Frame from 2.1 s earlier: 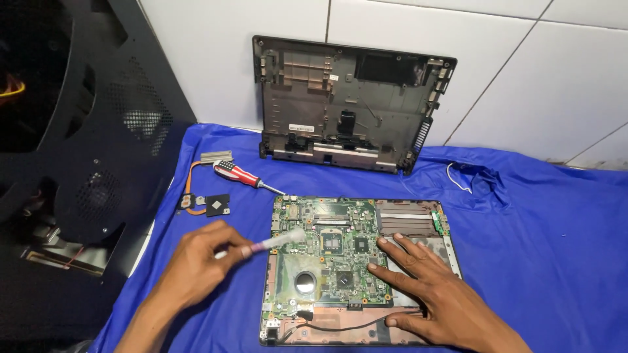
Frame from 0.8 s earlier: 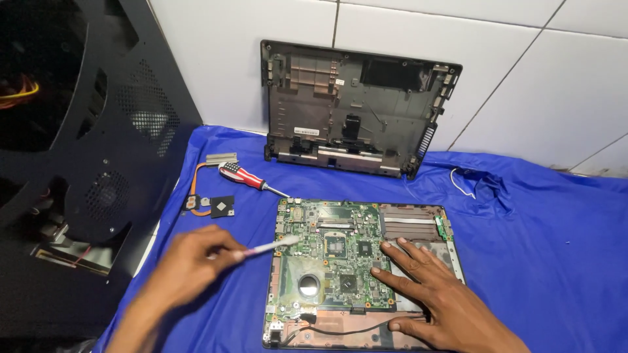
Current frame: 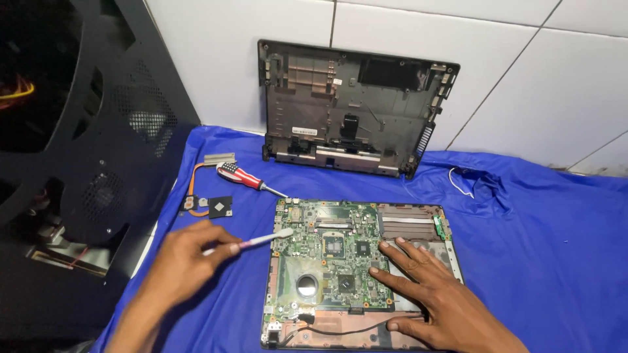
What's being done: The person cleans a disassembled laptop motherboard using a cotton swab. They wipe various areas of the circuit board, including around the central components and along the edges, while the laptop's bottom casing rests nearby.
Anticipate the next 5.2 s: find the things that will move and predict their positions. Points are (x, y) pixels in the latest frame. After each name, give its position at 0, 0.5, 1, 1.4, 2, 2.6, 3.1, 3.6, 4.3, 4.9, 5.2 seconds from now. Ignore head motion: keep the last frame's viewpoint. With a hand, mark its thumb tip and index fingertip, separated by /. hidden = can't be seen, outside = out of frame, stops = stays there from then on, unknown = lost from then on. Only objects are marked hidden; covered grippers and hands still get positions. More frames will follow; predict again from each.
white and pink toothbrush: (249, 243) (271, 260) (277, 259) (266, 257) (271, 260) (257, 260) (256, 261) (259, 261) (280, 278) (264, 260) (284, 283)
left hand: (241, 250)/(242, 249) (258, 264)/(262, 262) (264, 264)/(267, 267) (255, 264)/(251, 266) (261, 263)/(256, 268) (248, 265)/(244, 268) (248, 264)/(240, 268) (250, 265)/(241, 270) (272, 279)/(258, 284) (256, 265)/(245, 269) (273, 283)/(257, 289)

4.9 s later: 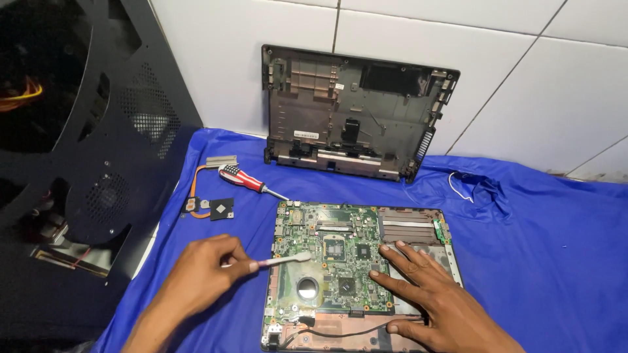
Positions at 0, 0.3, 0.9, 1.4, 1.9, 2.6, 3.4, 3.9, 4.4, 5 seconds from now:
white and pink toothbrush: (266, 262) (286, 286) (271, 268) (266, 263) (278, 291) (247, 286) (253, 302) (237, 301) stops
left hand: (258, 267)/(247, 271) (275, 285)/(259, 291) (261, 274)/(248, 280) (260, 267)/(245, 275) (268, 291)/(251, 294) (238, 288)/(223, 294) (242, 302)/(223, 303) (230, 303)/(210, 304) (227, 303)/(208, 304) (226, 304)/(202, 304)

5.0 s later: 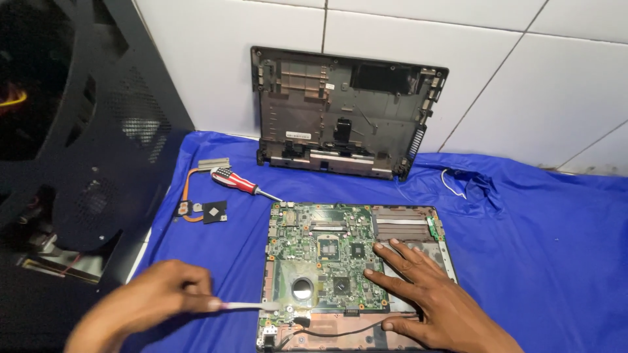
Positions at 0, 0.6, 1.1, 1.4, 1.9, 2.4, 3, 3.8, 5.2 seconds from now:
white and pink toothbrush: (231, 306) (244, 304) (271, 306) (237, 290) (255, 289) (255, 243) (337, 277) (389, 280) (387, 294)
left hand: (223, 307)/(198, 308) (236, 307)/(217, 308) (260, 309)/(240, 312) (229, 296)/(214, 302) (244, 294)/(229, 300) (251, 252)/(259, 250) (292, 287)/(301, 261) (278, 262)/(284, 241) (275, 265)/(283, 246)
right hand: (382, 321)/(363, 269) (381, 321)/(362, 269) (384, 320)/(365, 269) (385, 319)/(366, 269) (385, 320)/(366, 270) (377, 304)/(362, 265) (360, 289)/(345, 278) (401, 267)/(409, 274) (399, 267)/(413, 282)

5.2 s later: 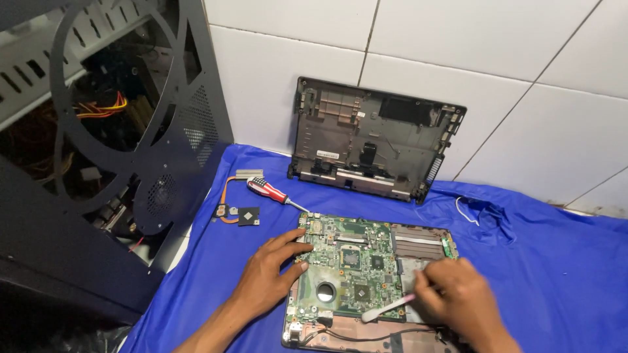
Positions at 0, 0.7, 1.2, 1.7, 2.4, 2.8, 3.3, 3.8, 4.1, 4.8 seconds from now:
white and pink toothbrush: (404, 300) (410, 305) (414, 278) (431, 253) (448, 266) (485, 276) (464, 267) (432, 247) (428, 246) (423, 240)
laptop body with exposed green motherboard: (377, 282) (377, 282) (377, 282) (379, 282) (394, 301) (406, 299) (388, 291) (379, 277) (379, 277) (383, 287)
left hand: (304, 264)/(311, 248) (304, 264)/(311, 247) (306, 263)/(313, 246) (307, 269)/(313, 238) (325, 244)/(326, 216) (337, 242)/(334, 214) (323, 235)/(322, 210) (311, 234)/(307, 209) (313, 241)/(309, 209) (310, 251)/(318, 225)
right hand: (416, 277)/(429, 291) (424, 277)/(436, 291) (427, 264)/(438, 280) (442, 256)/(450, 255) (464, 278)/(455, 266) (479, 290)/(490, 283) (468, 277)/(491, 281) (451, 264)/(445, 256) (448, 269)/(436, 252) (450, 263)/(436, 242)

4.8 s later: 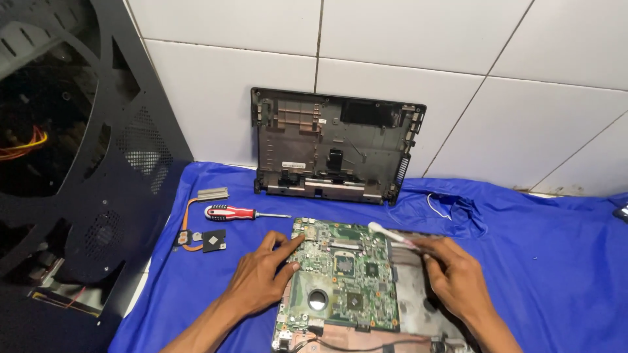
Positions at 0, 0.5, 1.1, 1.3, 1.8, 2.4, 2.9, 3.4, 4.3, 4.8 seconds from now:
white and pink toothbrush: (404, 240) (411, 255) (439, 251) (440, 237) (399, 253) (399, 242) (405, 246) (402, 254) (401, 258) (402, 271)
right hand: (432, 259)/(417, 241) (435, 263)/(416, 250) (444, 259)/(462, 268) (442, 255)/(446, 252) (421, 261)/(409, 249) (418, 260)/(407, 244) (427, 260)/(412, 245) (424, 263)/(410, 249) (419, 262)/(409, 259) (424, 261)/(424, 265)

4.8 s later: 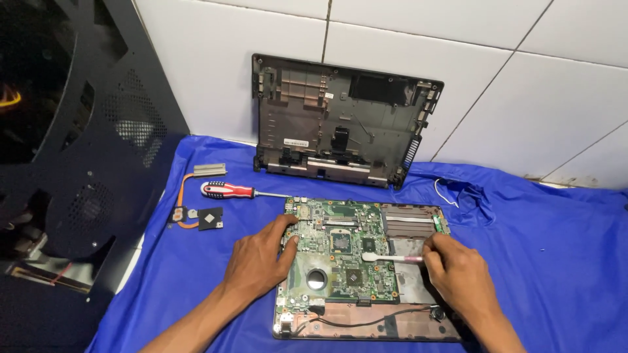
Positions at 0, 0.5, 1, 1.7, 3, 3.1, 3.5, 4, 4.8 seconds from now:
white and pink toothbrush: (407, 259) (422, 248) (412, 253) (416, 266) (412, 278) (403, 280) (400, 290) (406, 284) (397, 288)
right hand: (432, 250)/(431, 253) (445, 241)/(443, 246) (440, 243)/(439, 249) (442, 251)/(434, 256) (436, 258)/(427, 252) (432, 262)/(423, 257) (424, 262)/(422, 266) (432, 258)/(428, 262) (414, 261)/(419, 265)

